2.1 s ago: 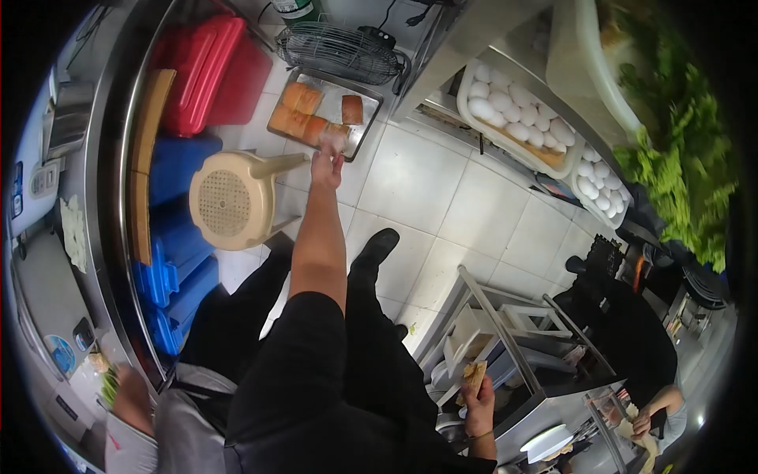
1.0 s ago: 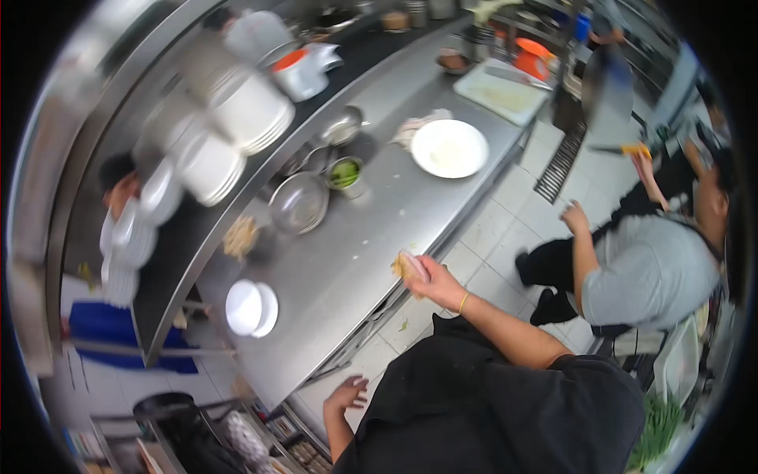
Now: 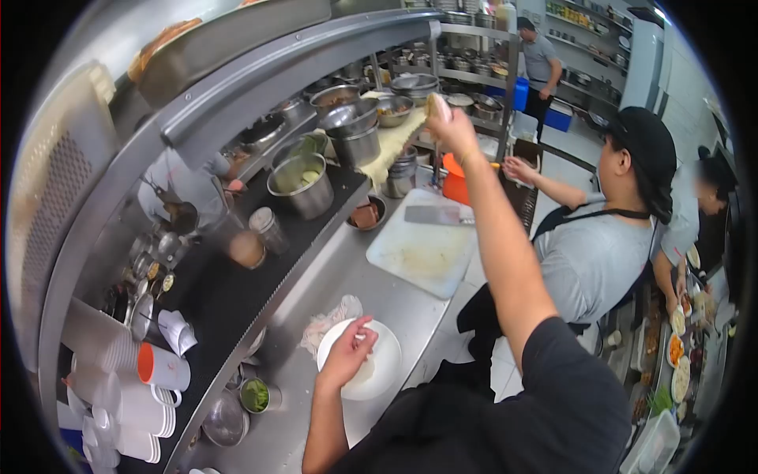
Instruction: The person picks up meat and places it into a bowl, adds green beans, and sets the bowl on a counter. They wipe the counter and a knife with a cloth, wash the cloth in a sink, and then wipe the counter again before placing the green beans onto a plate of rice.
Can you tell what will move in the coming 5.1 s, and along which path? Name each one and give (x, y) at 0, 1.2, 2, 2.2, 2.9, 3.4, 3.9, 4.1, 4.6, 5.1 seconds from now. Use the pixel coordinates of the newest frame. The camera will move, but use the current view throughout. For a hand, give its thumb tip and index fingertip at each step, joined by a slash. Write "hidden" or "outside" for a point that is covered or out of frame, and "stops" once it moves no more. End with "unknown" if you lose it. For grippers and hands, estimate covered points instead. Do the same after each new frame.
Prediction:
piece of pork belly: (437, 108) (418, 77) (399, 250) (396, 249) hidden hidden hidden hidden hidden hidden
small steel bowl: (415, 83) (412, 83) (398, 256) (398, 259) (345, 261) (355, 260) (381, 294) (373, 291) (374, 276) (378, 278)
handful of green beans: hidden hidden hidden hidden hidden hidden hidden hidden (291, 162) (289, 143)
left hand: (374, 338)/(370, 321) (364, 312)/(357, 308) (378, 263)/(386, 264) (377, 265)/(380, 269) (333, 271)/(333, 278) (349, 281)/(345, 281) (371, 319)/(363, 312) (366, 318)/(359, 311) (366, 306)/(360, 299) (370, 308)/(363, 302)
right hand: (425, 121)/(436, 119) (431, 74)/(432, 76) (415, 241)/(423, 239) (398, 272)/(395, 254) (364, 196)/(355, 185) (382, 129)/(373, 127) (299, 157)/(293, 152) (302, 160)/(293, 154) (302, 161)/(293, 159) (293, 146)/(291, 146)

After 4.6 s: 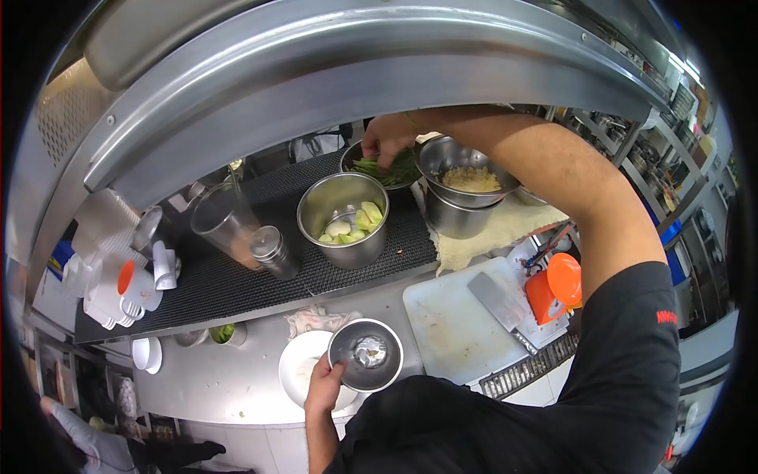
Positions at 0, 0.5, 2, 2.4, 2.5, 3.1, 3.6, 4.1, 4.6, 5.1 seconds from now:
small steel bowl: (365, 354) (365, 361) (419, 343) (398, 324) (397, 322) (396, 319) (393, 320) (413, 329) (409, 332) (403, 318)
handful of green beans: (372, 167) (378, 144) (411, 343) (392, 327) (392, 325) (390, 325) (387, 326) (396, 337) (408, 337) (403, 326)
single green bean: hidden hidden hidden hidden hidden hidden hidden hidden (436, 310) (466, 317)
left hand: (344, 362)/(347, 348) (344, 369)/(346, 355) (381, 350)/(387, 334) (375, 333)/(377, 319) (375, 333)/(377, 319) (373, 331)/(374, 319) (370, 332)/(370, 319) (388, 339)/(391, 327) (384, 341)/(387, 328) (380, 328)/(383, 316)
right hand: (383, 175)/(379, 162) (379, 155)/(381, 148) (473, 324)/(470, 308) (485, 348)/(484, 339) (486, 350)/(485, 343) (486, 357)/(486, 350) (483, 355)/(483, 348) (417, 342)/(411, 337) (438, 320)/(439, 315) (467, 321)/(469, 317)

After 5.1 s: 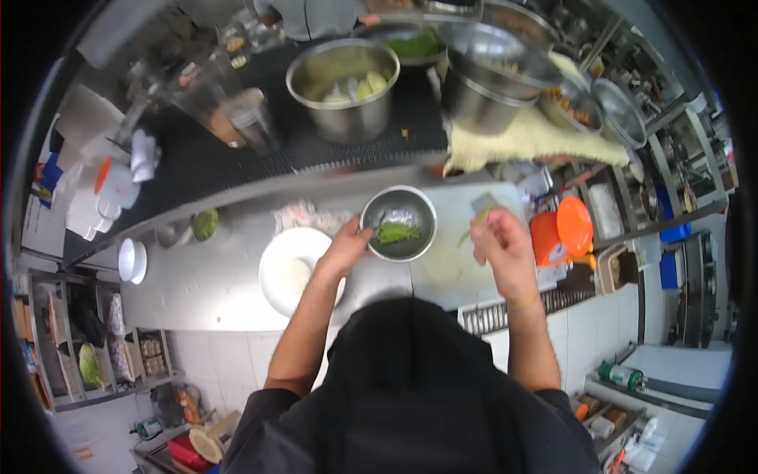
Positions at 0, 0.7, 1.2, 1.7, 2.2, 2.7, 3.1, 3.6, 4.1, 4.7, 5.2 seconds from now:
small steel bowl: (398, 223) (366, 184) stops
handful of green beans: (397, 232) (367, 188) stops
white plate of rice: (300, 271) (300, 271) (300, 271) (270, 303) (250, 272) (266, 258) stops
white wiping cloth: (308, 217) (308, 217) (308, 217) (288, 231) (315, 262) (436, 258) (475, 250) (370, 270) (356, 268) (346, 269) (327, 299)
steel cleaver: (486, 206) (486, 206) (486, 206) (486, 206) (486, 206) (486, 206) (486, 206) (552, 234) (543, 231) (444, 262) (520, 299)
left hand: (371, 229)/(375, 217) (311, 204)/(304, 196) (272, 309)/(279, 312) (251, 333)/(256, 328) (233, 302)/(235, 296) (247, 291)/(251, 301) (457, 257)/(451, 253) (381, 262)/(371, 253) (380, 294)/(358, 254) (358, 274)/(344, 259) (319, 301)/(326, 285)
right hand: (473, 230)/(475, 226) outside (339, 276)/(328, 257) (291, 244)/(277, 226) (310, 269)/(311, 262) (463, 255)/(451, 249) (509, 240)/(492, 236) (511, 265)/(518, 243) (534, 265)/(536, 256) (453, 279)/(456, 277) (513, 313)/(508, 319)

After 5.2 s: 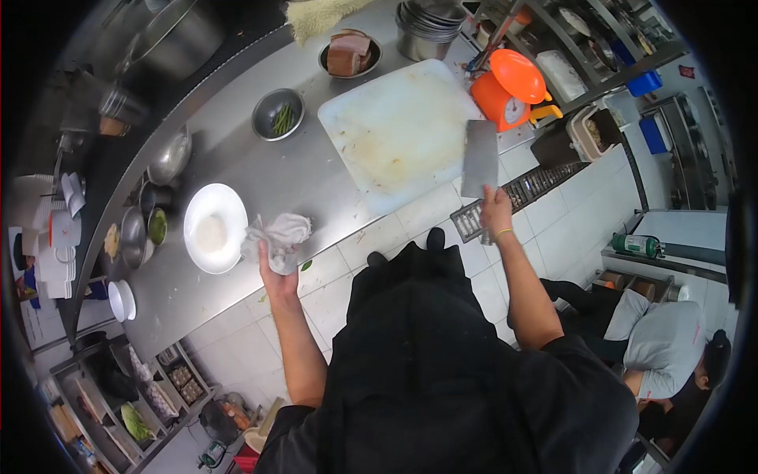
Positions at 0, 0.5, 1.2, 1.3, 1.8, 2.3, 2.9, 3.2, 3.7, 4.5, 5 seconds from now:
white wiping cloth: (277, 239) (293, 248) (286, 197) (275, 183) (300, 188) (483, 132) (449, 122) (449, 122) (449, 122) (449, 122) (437, 125)
steel cleaver: (480, 164) (335, 164) (330, 217) (347, 219) (394, 131) (433, 122) stops
stack of steel bowls: (428, 26) (428, 26) (428, 26) (428, 26) (428, 26) (428, 26) (428, 26) (428, 26) (437, 34) (421, 161) (440, 205)
left hand: (260, 241)/(265, 224) (252, 262)/(268, 232) (282, 192)/(281, 180) (271, 181)/(269, 171) (311, 181)/(297, 163) (502, 142)/(485, 110) (442, 42)/(406, 52) (389, 16)/(389, 17) (367, 15)/(369, 17) (401, 128)/(406, 126) (440, 147)/(438, 142)
right hand: (482, 185)/(482, 195) (349, 179)/(358, 188) (355, 230)/(366, 233) (389, 231)/(395, 230) (422, 167)/(416, 143) (510, 118)/(493, 112) (467, 12)/(469, 13) (442, 8)/(446, 4) (450, 11)/(448, 12) (461, 124)/(437, 131) (466, 121)/(445, 95)

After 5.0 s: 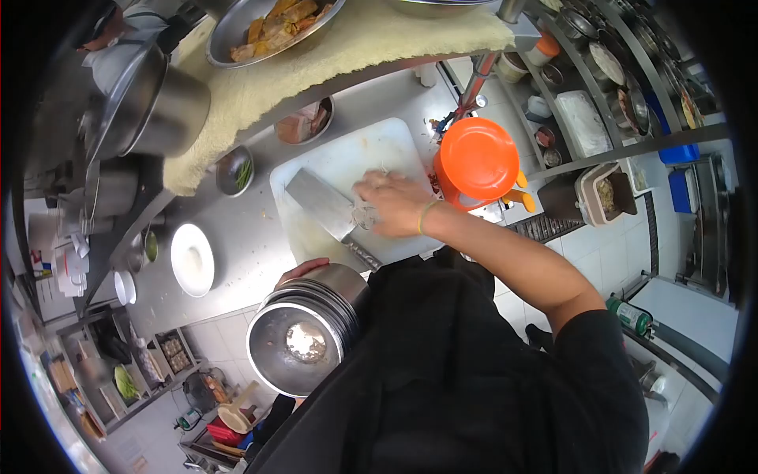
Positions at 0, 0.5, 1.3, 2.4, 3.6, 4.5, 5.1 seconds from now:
white wiping cloth: (372, 210) (392, 216) (689, 328) (700, 343) (695, 372) (725, 294) (731, 264)
stack of steel bowls: (306, 332) (370, 337) (677, 380) (715, 358) (717, 344) hidden (729, 242)
left hand: (317, 279)/(329, 262) (413, 284)/(420, 265) (690, 342)/(684, 332) (714, 346)/(710, 345) unknown
right hand: (369, 238)/(358, 200) (459, 241)/(452, 205) (708, 371)/(712, 355) (710, 370)/(712, 358) (707, 377)/(707, 373) unknown

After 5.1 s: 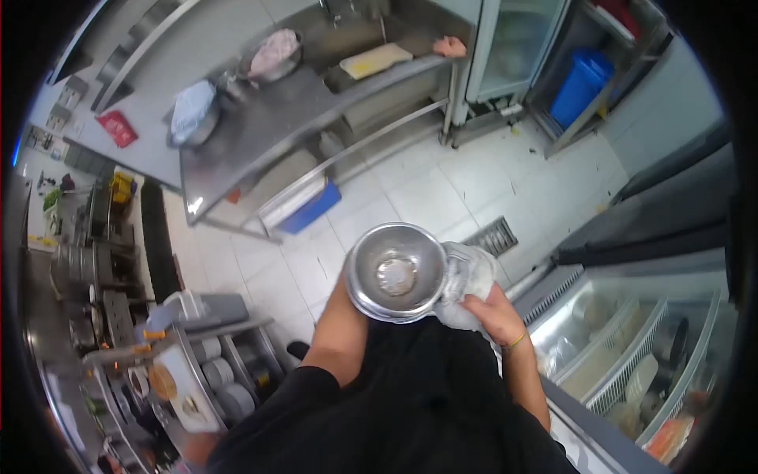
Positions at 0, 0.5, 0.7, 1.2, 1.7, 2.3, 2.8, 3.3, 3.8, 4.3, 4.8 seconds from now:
white wiping cloth: (467, 282) (406, 56) (392, 29) (397, 25) (339, 16) (332, 28) (331, 32) (326, 31) (336, 24) stops
stack of steel bowls: (397, 273) (379, 105) (363, 76) (381, 59) (399, 59) stops
left hand: (367, 281)/(379, 280) (344, 74)/(354, 74) (344, 50)/(351, 49) (360, 49)/(367, 48) (342, 39)/(344, 44) (322, 22)/(329, 24) (326, 32)/(329, 32) (329, 32)/(328, 30) (332, 21)/(331, 22) (328, 17)/(330, 21) (334, 24)/(333, 29)
right hand: (465, 297)/(459, 269) (398, 60)/(402, 55) (387, 30)/(390, 29) (395, 25)/(401, 28) (347, 19)/(348, 14) (335, 24)/(338, 28) (325, 29)/(329, 33) (328, 25)/(329, 28) (337, 20)/(337, 20) (335, 20)/(336, 24) (330, 14)/(333, 19)

